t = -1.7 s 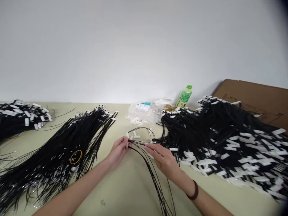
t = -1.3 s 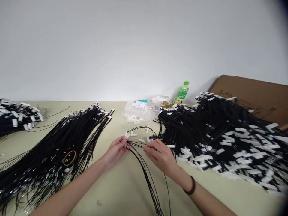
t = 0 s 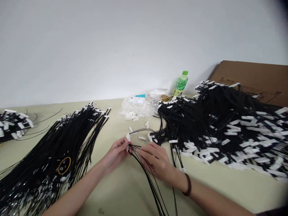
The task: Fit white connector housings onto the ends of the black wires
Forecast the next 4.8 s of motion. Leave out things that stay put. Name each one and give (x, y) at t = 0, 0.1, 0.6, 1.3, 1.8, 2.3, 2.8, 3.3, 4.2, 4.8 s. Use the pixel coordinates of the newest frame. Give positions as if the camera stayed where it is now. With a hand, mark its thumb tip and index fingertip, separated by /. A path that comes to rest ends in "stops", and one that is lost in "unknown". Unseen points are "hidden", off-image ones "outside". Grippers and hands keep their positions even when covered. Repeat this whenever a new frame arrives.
black wire bundle with white connectors: (137, 154) (137, 155) (138, 152) (138, 155) (137, 153) (139, 156) (138, 160) (139, 158) (141, 158) (141, 159)
left hand: (130, 141)/(130, 145) (130, 142)/(130, 146) (129, 142)/(130, 144) (127, 140)/(128, 142) (128, 139)/(129, 141) (130, 143)/(131, 145) (130, 143)/(130, 145) (132, 144)/(131, 147) (135, 146)/(135, 149) (136, 147)/(135, 149)
right hand: (142, 156)/(136, 154) (143, 156)/(137, 153) (160, 137)/(153, 137) (161, 136)/(155, 140) (156, 143)/(150, 139) (176, 127)/(171, 120) (192, 124)/(187, 116) (174, 115)/(169, 112) (148, 144)/(144, 144) (148, 145)/(145, 145)

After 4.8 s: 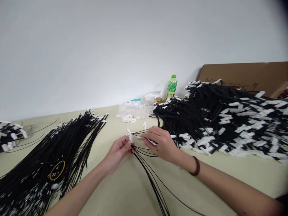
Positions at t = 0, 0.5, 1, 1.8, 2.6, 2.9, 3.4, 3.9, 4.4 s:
black wire bundle with white connectors: (140, 154) (140, 155) (141, 157) (140, 159) (140, 161) (140, 161) (141, 162) (141, 164) (141, 164)
left hand: (133, 142)/(133, 146) (134, 142)/(134, 147) (135, 142)/(134, 148) (133, 143)/(134, 148) (133, 145)/(135, 150) (133, 143)/(135, 149) (135, 146)/(136, 150) stops
right hand: (145, 138)/(142, 139) (144, 139)/(142, 140) (147, 140)/(146, 142) (148, 143)/(150, 145) (146, 145)/(145, 147) (146, 144)/(145, 148) (146, 146)/(140, 146) (146, 146)/(141, 148) (143, 147)/(136, 144)

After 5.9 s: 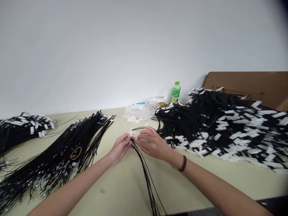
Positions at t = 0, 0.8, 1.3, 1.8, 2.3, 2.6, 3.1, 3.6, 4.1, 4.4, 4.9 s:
left hand: (132, 137)/(132, 140) (132, 136)/(133, 140) (132, 136)/(132, 140) (132, 136)/(133, 140) (132, 137)/(133, 140) (133, 137)/(133, 140) (133, 137)/(134, 141) (137, 142)/(137, 147) (137, 140)/(136, 145) (134, 137)/(132, 141) (134, 137)/(135, 141)
right hand: (139, 145)/(135, 144) (139, 142)/(135, 142) (167, 111)/(164, 109) (145, 132)/(144, 134) (145, 133)/(144, 135) (145, 133)/(144, 136) (145, 134)/(144, 136) (143, 140)/(141, 142) (143, 136)/(138, 135) (139, 151)/(132, 151) (166, 111)/(164, 109)

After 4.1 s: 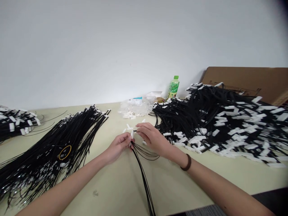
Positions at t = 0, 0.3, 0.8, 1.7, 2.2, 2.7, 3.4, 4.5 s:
black wire bundle with white connectors: (138, 152) (135, 151) (135, 145) (134, 143) (134, 142) (134, 143) (136, 146) (137, 147)
left hand: (133, 137)/(133, 142) (130, 134)/(129, 138) (131, 134)/(131, 139) (129, 133)/(129, 136) (129, 133)/(130, 136) (129, 133)/(130, 136) (132, 135)/(133, 141) (133, 137)/(133, 141)
right hand: (140, 133)/(135, 132) (136, 149)/(129, 150) (166, 106)/(163, 104) (147, 124)/(147, 130) (143, 129)/(144, 136) (143, 129)/(146, 136) (141, 132)/(143, 137) (142, 132)/(140, 134)

